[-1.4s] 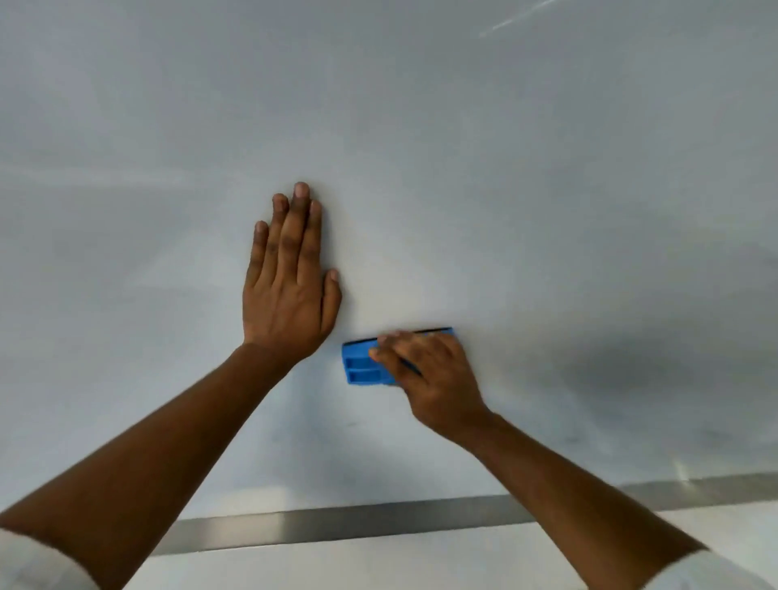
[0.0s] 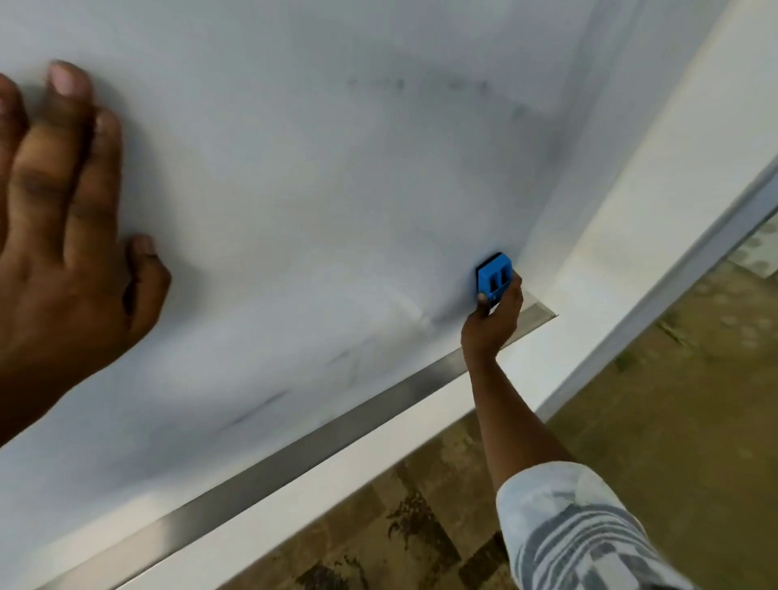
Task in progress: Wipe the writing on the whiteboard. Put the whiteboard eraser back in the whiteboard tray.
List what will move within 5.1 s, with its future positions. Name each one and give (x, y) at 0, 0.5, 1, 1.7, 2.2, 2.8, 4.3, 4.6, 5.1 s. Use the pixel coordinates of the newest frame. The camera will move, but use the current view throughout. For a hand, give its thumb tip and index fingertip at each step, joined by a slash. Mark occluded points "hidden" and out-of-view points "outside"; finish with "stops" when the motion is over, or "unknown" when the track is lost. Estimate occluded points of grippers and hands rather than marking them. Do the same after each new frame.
blue whiteboard eraser: hidden (372, 360) (136, 482) outside hidden outside hidden hidden outside

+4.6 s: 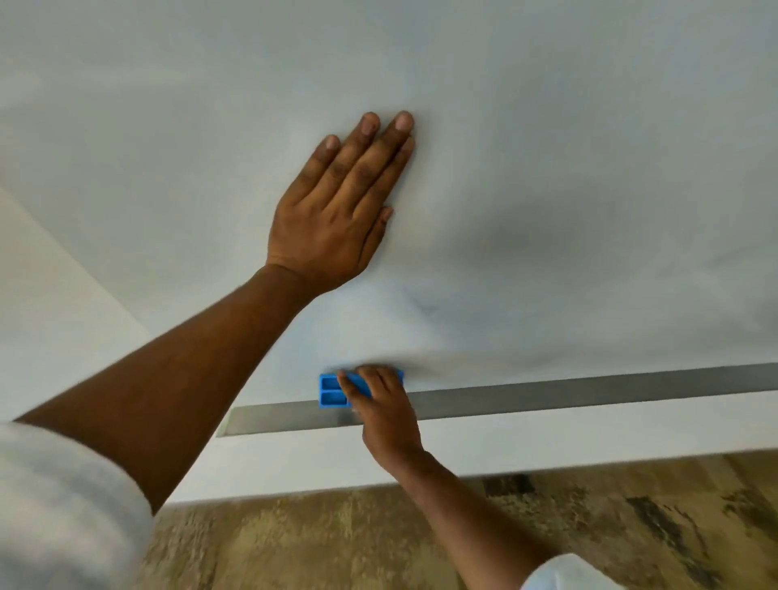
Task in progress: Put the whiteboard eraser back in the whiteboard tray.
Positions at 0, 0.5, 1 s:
blue whiteboard eraser: (361, 388) (404, 403) (406, 402)
left hand: (373, 192)/(390, 125) (360, 403)/(362, 371) (377, 412)/(367, 397)
right hand: (370, 407)/(346, 370) (404, 422)/(397, 387) (416, 429)/(405, 395)

